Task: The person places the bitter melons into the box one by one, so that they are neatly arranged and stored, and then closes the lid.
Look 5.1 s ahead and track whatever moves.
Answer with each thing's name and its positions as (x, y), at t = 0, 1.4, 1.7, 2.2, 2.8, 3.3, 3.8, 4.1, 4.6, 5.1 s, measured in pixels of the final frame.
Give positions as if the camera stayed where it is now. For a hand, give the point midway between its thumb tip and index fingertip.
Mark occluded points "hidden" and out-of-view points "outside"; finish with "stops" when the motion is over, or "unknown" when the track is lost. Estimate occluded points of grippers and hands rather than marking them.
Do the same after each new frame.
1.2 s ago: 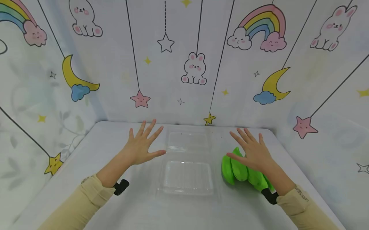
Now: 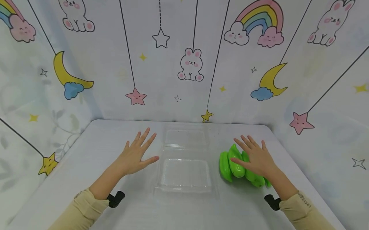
green bitter melon: (236, 162) (236, 162) (236, 162) (236, 162) (236, 162) (236, 162) (236, 160) (236, 159) (234, 156) (231, 154)
left hand: (158, 146) (162, 159) (164, 161) (167, 163) (168, 166) (168, 166) unknown
right hand: (235, 150) (235, 159) (235, 161) (234, 163) unknown

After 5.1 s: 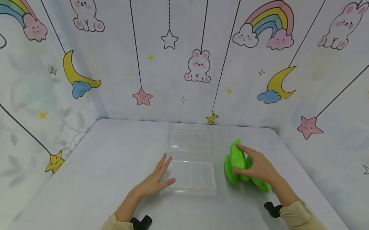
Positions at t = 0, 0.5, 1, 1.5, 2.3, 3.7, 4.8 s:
green bitter melon: (238, 157) (232, 155) (226, 154) (221, 154) (210, 154) (194, 160) (182, 168)
right hand: (237, 159) (231, 157) (225, 156) (219, 157) (208, 157) (191, 163) (179, 170)

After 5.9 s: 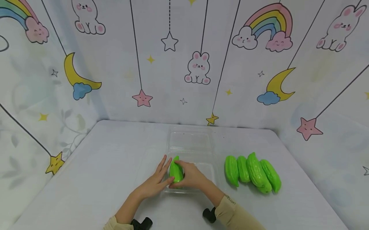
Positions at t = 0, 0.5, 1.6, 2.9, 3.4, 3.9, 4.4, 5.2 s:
right hand: (172, 174) (170, 174) (172, 173) (191, 161) (202, 158) (214, 157) (230, 157) (246, 161)

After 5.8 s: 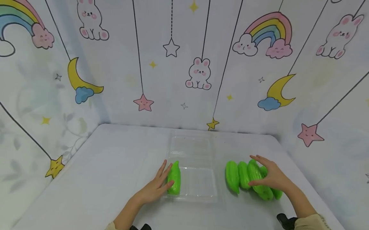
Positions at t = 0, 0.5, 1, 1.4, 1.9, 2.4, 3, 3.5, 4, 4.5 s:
green bitter melon: (256, 176) (256, 176) (256, 177) (256, 175) (255, 172) (251, 170) (245, 169) (237, 166) (228, 165) (218, 163)
right hand: (251, 171) (251, 174) (252, 175) (252, 174) (251, 170) (247, 168) (240, 167) (232, 167) (224, 165) (214, 163)

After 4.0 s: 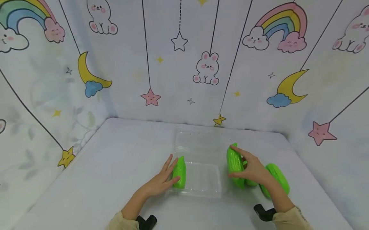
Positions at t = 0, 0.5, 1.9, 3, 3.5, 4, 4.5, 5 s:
green bitter melon: (235, 162) (225, 160) (201, 163) (193, 170) (192, 174) stops
right hand: (230, 161) (221, 159) (197, 162) (187, 169) (187, 172) (187, 172) (190, 170) (193, 168)

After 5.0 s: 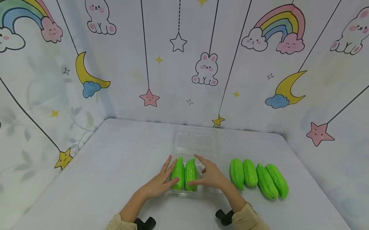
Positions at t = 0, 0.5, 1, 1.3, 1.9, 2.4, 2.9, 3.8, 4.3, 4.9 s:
right hand: (192, 170) (195, 167) (200, 166) (203, 165) (213, 165) (222, 165) (233, 165) (249, 164) (258, 165) (266, 167)

